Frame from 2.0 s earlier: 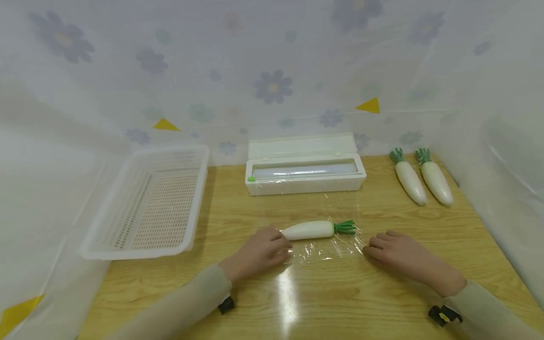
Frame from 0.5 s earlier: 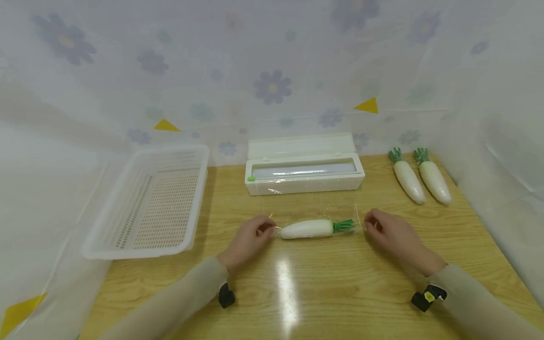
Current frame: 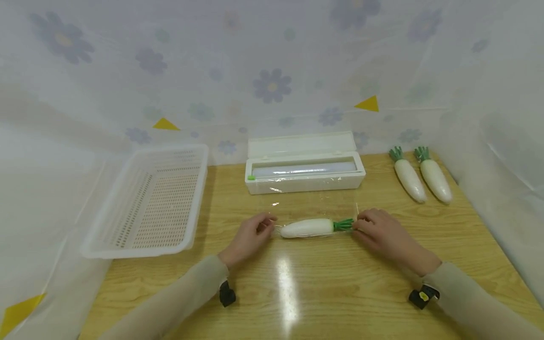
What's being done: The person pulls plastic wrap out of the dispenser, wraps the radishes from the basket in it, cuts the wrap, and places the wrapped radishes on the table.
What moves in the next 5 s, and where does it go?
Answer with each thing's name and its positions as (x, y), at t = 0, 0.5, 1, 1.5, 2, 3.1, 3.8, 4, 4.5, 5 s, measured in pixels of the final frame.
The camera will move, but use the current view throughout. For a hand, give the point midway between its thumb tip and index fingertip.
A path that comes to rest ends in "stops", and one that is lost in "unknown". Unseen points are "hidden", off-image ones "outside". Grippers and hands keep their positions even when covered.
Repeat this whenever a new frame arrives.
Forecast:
left hand: (278, 224) (279, 229) (275, 220) (278, 222) (293, 240) (292, 226) (299, 225) (304, 231) (304, 225) (303, 219)
right hand: (356, 232) (357, 223) (357, 222) (355, 219) (337, 243) (322, 234) (319, 231) (319, 229) (316, 235) (320, 222)

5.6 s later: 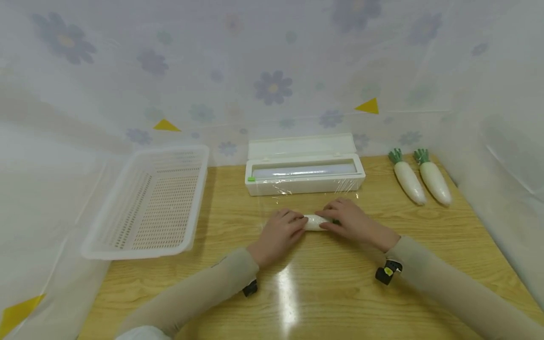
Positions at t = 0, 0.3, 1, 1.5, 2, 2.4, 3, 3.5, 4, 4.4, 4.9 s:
white radish with green top: (314, 223) (312, 220) (313, 218) (312, 212) (311, 205) stops
clear plastic wrap sheet: (310, 209) (310, 207) (310, 205) (310, 202) stops
green slide cutter: (252, 178) (252, 178) (252, 178) (252, 178) (252, 178) (252, 178) (252, 178) (252, 178) (251, 181) (253, 180) (279, 177)
left hand: (310, 226) (308, 222) (310, 218) (304, 210) (302, 205) (301, 202) (258, 177) stops
right hand: (321, 219) (320, 220) (319, 218) (321, 212) (322, 204) (322, 203) (316, 200) (290, 189) (257, 181) (257, 181) (282, 180)

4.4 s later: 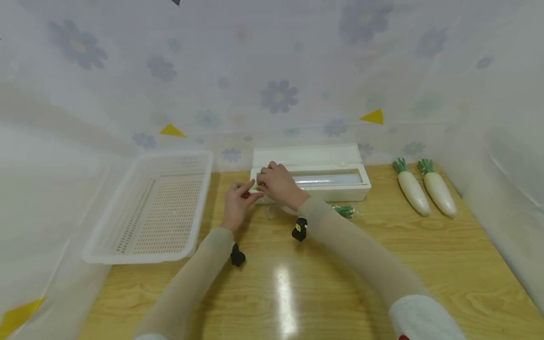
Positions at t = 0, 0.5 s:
green slide cutter: (257, 186) (283, 183)
right hand: (260, 187) (286, 187)

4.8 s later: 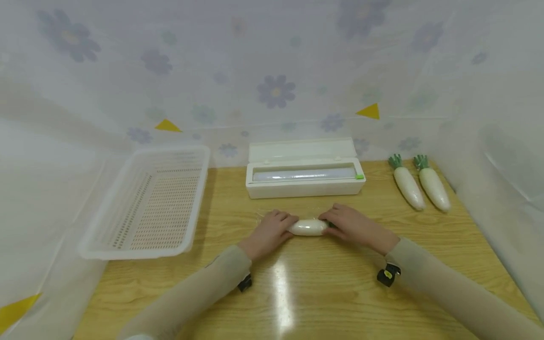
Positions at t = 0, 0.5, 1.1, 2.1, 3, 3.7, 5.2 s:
white radish with green top: (312, 228) (313, 240) (311, 232) (311, 234) (310, 224) (313, 231) (312, 229)
left hand: (299, 226) (300, 240) (295, 236) (292, 235) (289, 224) (288, 234) (285, 231)
right hand: (323, 226) (325, 236) (322, 232) (328, 236) (325, 224) (330, 232) (325, 228)

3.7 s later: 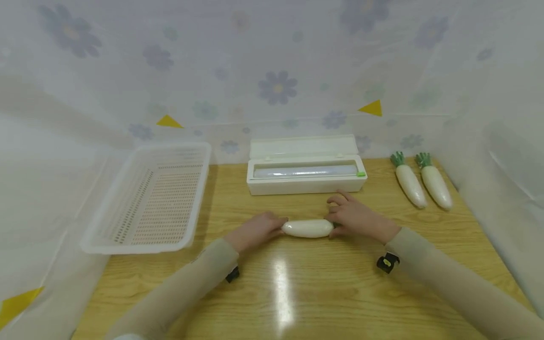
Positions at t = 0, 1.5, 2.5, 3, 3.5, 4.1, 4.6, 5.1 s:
white radish with green top: (314, 229) (313, 226) (311, 227) (311, 225) (310, 226) (310, 226) (303, 222) (301, 220)
clear plastic wrap sheet: (310, 229) (310, 226) (307, 227) (308, 225) (308, 226) (310, 226) (303, 222) (301, 220)
left hand: (289, 232) (286, 229) (284, 221) (290, 220) (294, 221) (297, 224) (282, 218) (280, 218)
right hand: (330, 229) (326, 225) (323, 226) (323, 226) (323, 225) (323, 222) (340, 216) (339, 220)

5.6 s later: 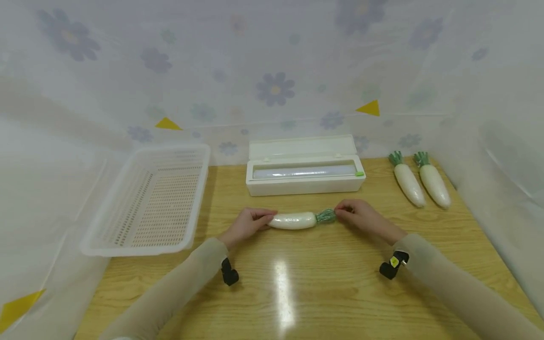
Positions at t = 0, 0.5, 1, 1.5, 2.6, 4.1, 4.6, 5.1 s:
white radish with green top: (300, 220) (301, 221) (301, 227) (302, 221) (306, 232) (319, 231) (325, 228) (362, 211)
clear plastic wrap sheet: (300, 220) (301, 221) (301, 227) (302, 221) (306, 232) (319, 231) (325, 228) (362, 211)
left hand: (277, 217) (279, 217) (281, 228) (283, 225) (293, 234) (314, 238) (305, 232) (285, 228)
right hand: (337, 214) (333, 215) (317, 223) (316, 222) (318, 228) (322, 226) (328, 227) (363, 210)

